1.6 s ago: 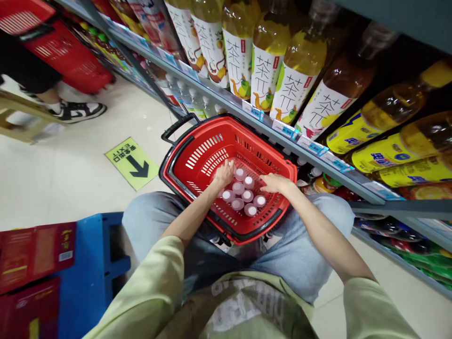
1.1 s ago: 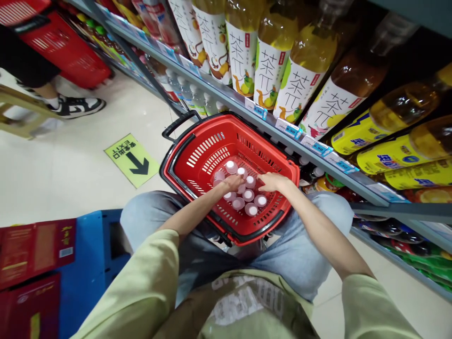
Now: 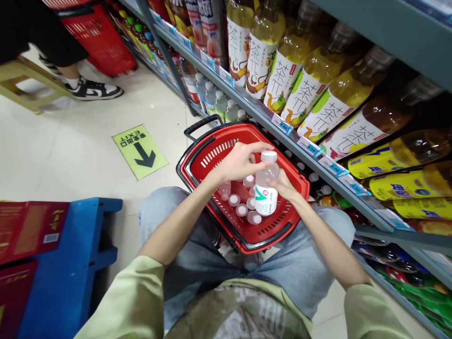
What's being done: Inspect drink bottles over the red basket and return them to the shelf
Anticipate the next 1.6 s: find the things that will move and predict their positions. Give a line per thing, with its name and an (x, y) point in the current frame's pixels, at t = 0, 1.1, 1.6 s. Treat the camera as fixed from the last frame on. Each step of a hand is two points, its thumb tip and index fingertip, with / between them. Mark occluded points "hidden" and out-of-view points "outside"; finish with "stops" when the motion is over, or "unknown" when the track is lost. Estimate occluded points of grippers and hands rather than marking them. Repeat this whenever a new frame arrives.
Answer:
pale drink bottle with white and green V label: (266, 185) (295, 173) (293, 177)
left hand: (271, 164)/(273, 151) (279, 195)/(274, 177) (289, 203)/(278, 187)
right hand: (263, 179)/(262, 177) (330, 154)/(297, 145) (325, 151)/(299, 152)

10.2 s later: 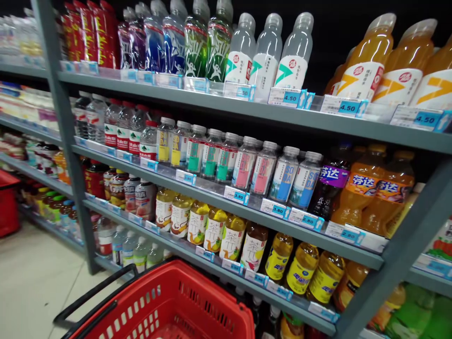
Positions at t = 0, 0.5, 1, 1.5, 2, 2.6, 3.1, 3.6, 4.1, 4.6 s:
pale drink bottle with white and green V label: hidden hidden (196, 329) (223, 302) (242, 310) (240, 312) (232, 320) (232, 321) (233, 319) (234, 304)

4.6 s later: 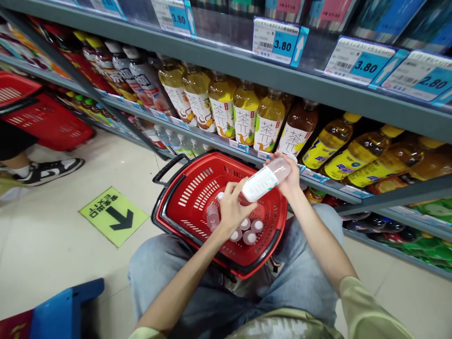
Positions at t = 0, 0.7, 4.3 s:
pale drink bottle with white and green V label: (266, 180) (269, 188) hidden
left hand: (253, 199)/(248, 179) (256, 208)/(263, 185) unknown
right hand: (283, 156)/(277, 154) (278, 164)/(277, 164) unknown

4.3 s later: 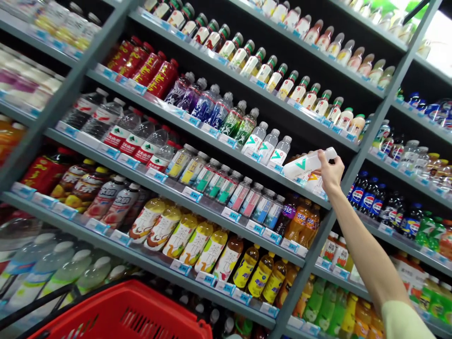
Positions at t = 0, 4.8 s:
right hand: (319, 151)/(323, 155) outside

